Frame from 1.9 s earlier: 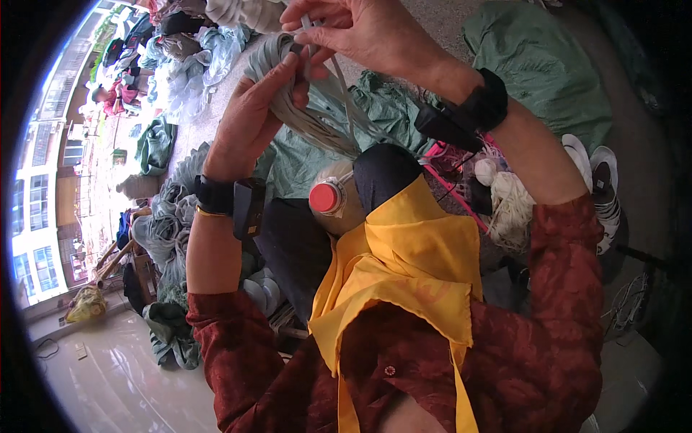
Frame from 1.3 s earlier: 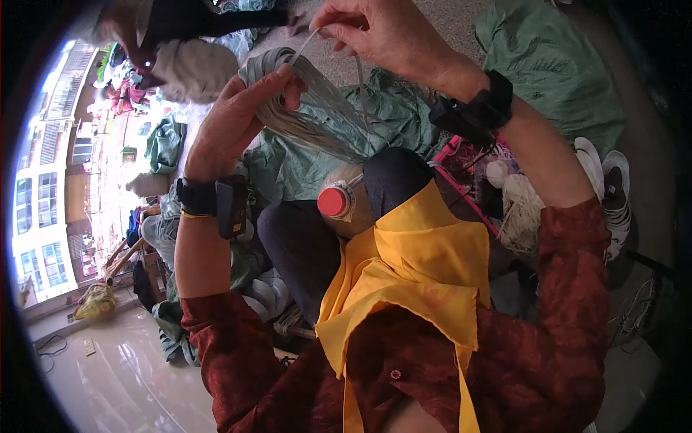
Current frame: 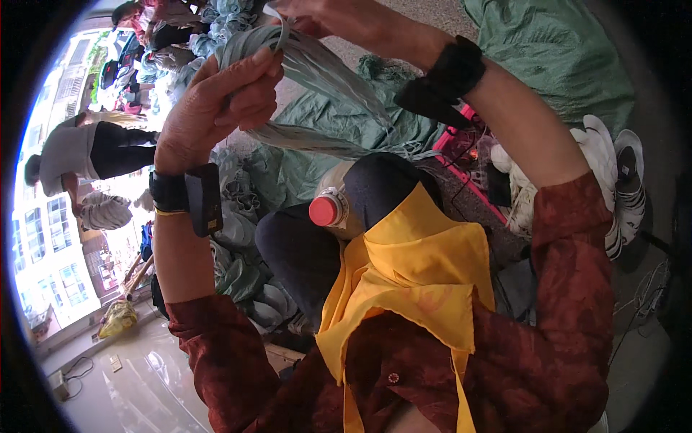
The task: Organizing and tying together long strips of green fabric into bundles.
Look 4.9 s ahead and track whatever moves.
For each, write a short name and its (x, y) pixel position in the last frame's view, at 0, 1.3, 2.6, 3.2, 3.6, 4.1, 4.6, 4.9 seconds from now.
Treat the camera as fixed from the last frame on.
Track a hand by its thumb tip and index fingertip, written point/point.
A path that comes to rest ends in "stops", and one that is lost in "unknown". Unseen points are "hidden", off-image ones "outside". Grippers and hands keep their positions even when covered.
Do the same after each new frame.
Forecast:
bundle of pale green fabric strips: (270, 54) (267, 71) (254, 70) (266, 110) (240, 97) (239, 128) (249, 146) (257, 149)
left hand: (257, 47)/(273, 74) (252, 46)/(289, 66) (191, 46)/(206, 48) (227, 94)/(235, 100) (181, 97)/(197, 112) (224, 124)/(223, 145) (239, 144)/(232, 175) (237, 145)/(249, 154)
right hand: (276, 10)/(277, 29) (300, 39)/(298, 34) (402, 128)/(399, 126) (493, 92)/(489, 96) (493, 83)/(487, 85) (520, 85)/(517, 83) (548, 84)/(542, 80) (557, 99)/(552, 94)

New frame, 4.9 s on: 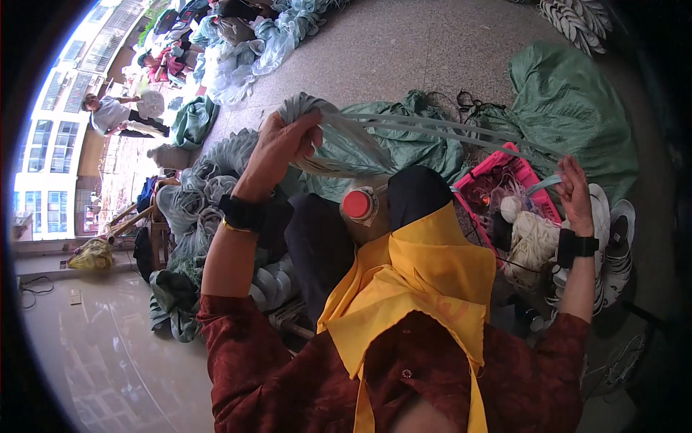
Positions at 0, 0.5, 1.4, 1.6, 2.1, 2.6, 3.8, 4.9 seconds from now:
bundle of pale green fabric strips: (322, 128) (319, 140) (289, 133) (295, 139) (277, 141) (269, 132) (353, 133) (364, 117)
left hand: (316, 114)/(321, 126) (312, 123)/(319, 132) (262, 103)/(284, 108) (272, 104)/(286, 117) (247, 111)/(264, 120) (240, 102)/(254, 109) (366, 133)/(365, 151) (353, 94)/(361, 112)
right hand: (569, 161)/(566, 157) (583, 176)/(579, 171) (568, 143)/(564, 150) (559, 160)/(556, 167) (547, 181)/(546, 186) (585, 179)/(584, 179) (396, 103)/(400, 101) (408, 59)/(404, 61)

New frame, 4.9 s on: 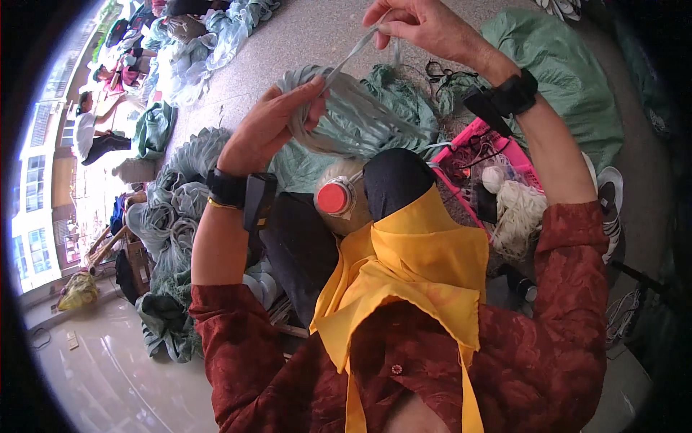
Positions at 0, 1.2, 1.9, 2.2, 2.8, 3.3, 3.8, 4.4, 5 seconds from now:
bundle of pale green fabric strips: (330, 103) (302, 96) (323, 83) (318, 76) (371, 115) (393, 166) (395, 168) (403, 171) (389, 177)
left hand: (314, 77)/(326, 98) (290, 59)/(297, 79) (324, 101)/(316, 116) (292, 93)/(293, 111) (319, 116)/(324, 145) (373, 162)/(363, 185) (371, 166)/(360, 185) (380, 173)/(356, 192) (380, 196)/(368, 199)
right hand: (377, 32)/(372, 34) (353, 81)/(339, 57) (339, 79)/(326, 62) (346, 78)/(334, 67) (445, 132)/(437, 124) (438, 177)/(437, 169) (438, 173)/(442, 173) (480, 113)/(473, 103) (521, 68)/(512, 58)

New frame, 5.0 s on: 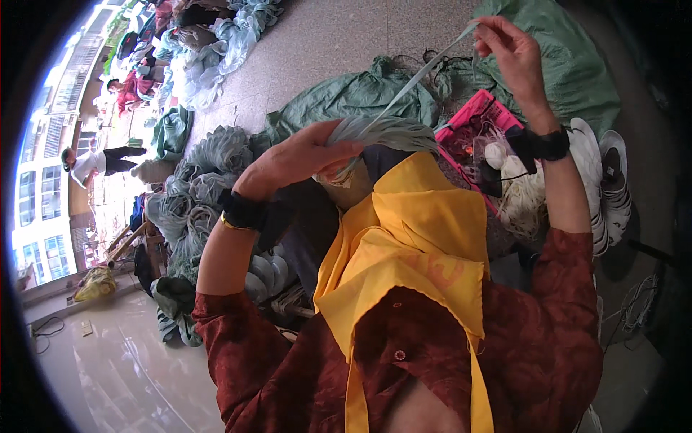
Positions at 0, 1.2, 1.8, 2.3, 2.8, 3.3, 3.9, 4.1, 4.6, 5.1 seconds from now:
bundle of pale green fabric strips: (373, 132) (376, 154) (353, 117) (341, 127) (384, 144) (353, 122) (360, 115) (365, 123) (369, 130) (370, 129)
left hand: (363, 146)/(355, 152) (350, 167)/(353, 145) (339, 124)/(342, 129) (335, 139)/(331, 118) (346, 161)/(361, 136) (335, 136)/(334, 135) (354, 130)/(340, 124) (362, 144)/(348, 124) (376, 163)/(364, 150) (368, 151)/(378, 147)
right hand: (484, 28)/(475, 21) (339, 130)/(338, 128) (358, 158)/(353, 150) (362, 110)/(355, 127) (311, 72)/(305, 84) (359, 96)/(358, 102) (367, 137)/(360, 138) (375, 126)/(375, 143) (374, 130)/(381, 141) (376, 135)/(377, 144)

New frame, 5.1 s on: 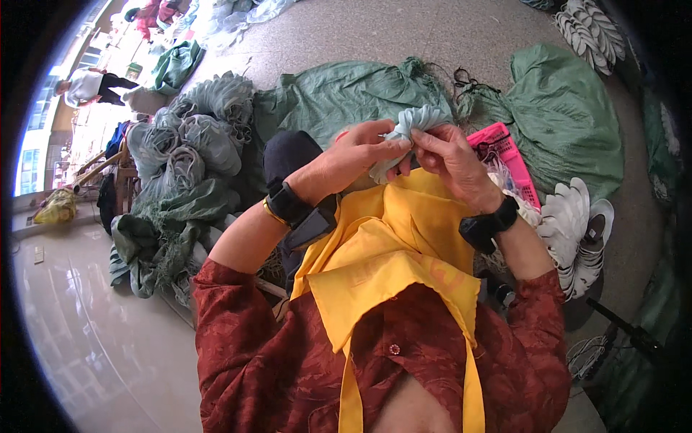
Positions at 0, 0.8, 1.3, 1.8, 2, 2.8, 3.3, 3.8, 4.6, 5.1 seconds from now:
bundle of pale green fabric strips: (413, 122) (427, 116) (423, 124) (427, 122) (426, 119) (426, 122) (425, 122) (422, 125) (405, 116) (406, 117)
left hand: (405, 142)/(413, 142) (425, 153)/(415, 128) (412, 118)/(417, 125) (419, 125)/(415, 127) (421, 125)/(417, 123) (423, 127)/(418, 128) (423, 122)/(417, 128) (419, 120)/(413, 132) (415, 120)/(405, 116) (413, 121)/(405, 124)
right hand: (417, 130)/(414, 139) (408, 154)/(415, 165) (424, 101)/(422, 102) (435, 133)/(439, 123) (434, 133)/(438, 124) (434, 132)/(440, 127) (433, 134)/(436, 126) (430, 131)/(434, 125) (421, 120)/(428, 118) (422, 120)/(428, 118)

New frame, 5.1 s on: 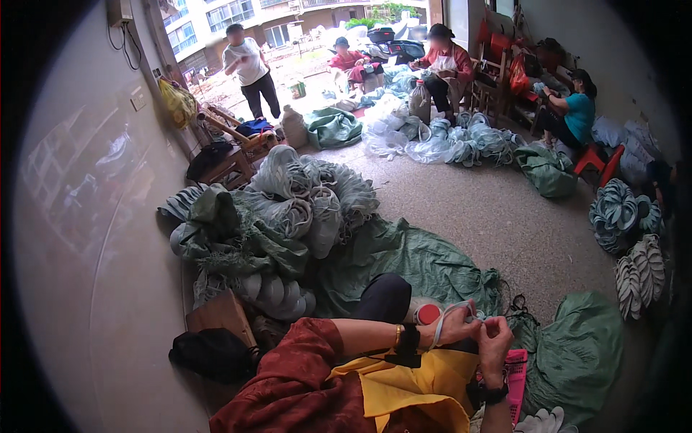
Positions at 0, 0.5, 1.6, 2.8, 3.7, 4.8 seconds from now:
bundle of pale green fabric strips: (474, 317) (480, 318) (477, 328) (484, 293) (495, 248) (465, 296)
left hand: (477, 323)/(469, 322) (477, 325)/(471, 319) (474, 330)/(469, 326) (485, 272)/(488, 278) (486, 264)/(494, 241) (439, 341)/(441, 343)
right hand: (482, 325)/(487, 326) (484, 326)/(488, 325) (489, 333)/(488, 334) (476, 310)/(484, 290) (492, 267)/(490, 254) (491, 279)/(476, 261)

